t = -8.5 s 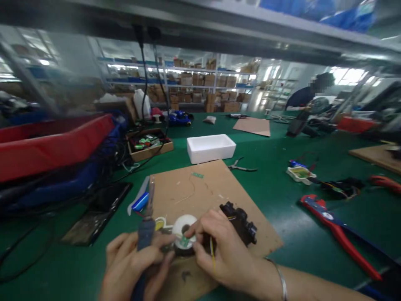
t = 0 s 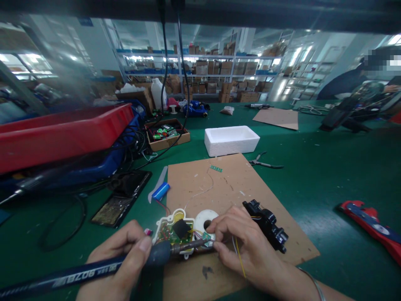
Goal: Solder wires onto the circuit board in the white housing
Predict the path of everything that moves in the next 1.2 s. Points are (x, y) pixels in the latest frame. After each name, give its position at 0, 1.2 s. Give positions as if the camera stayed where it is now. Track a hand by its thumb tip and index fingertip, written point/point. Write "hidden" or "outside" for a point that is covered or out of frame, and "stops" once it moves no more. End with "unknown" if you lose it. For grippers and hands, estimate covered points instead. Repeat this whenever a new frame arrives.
left hand: (147, 232)/(138, 260) (146, 229)/(140, 252)

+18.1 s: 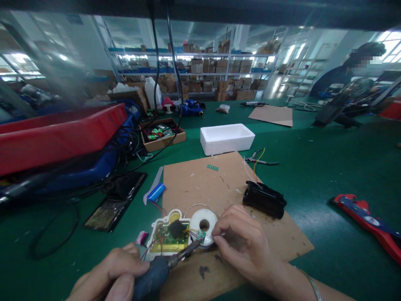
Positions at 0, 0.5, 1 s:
right hand: (218, 239)/(218, 241) (222, 231)/(222, 236) (226, 204)/(222, 208)

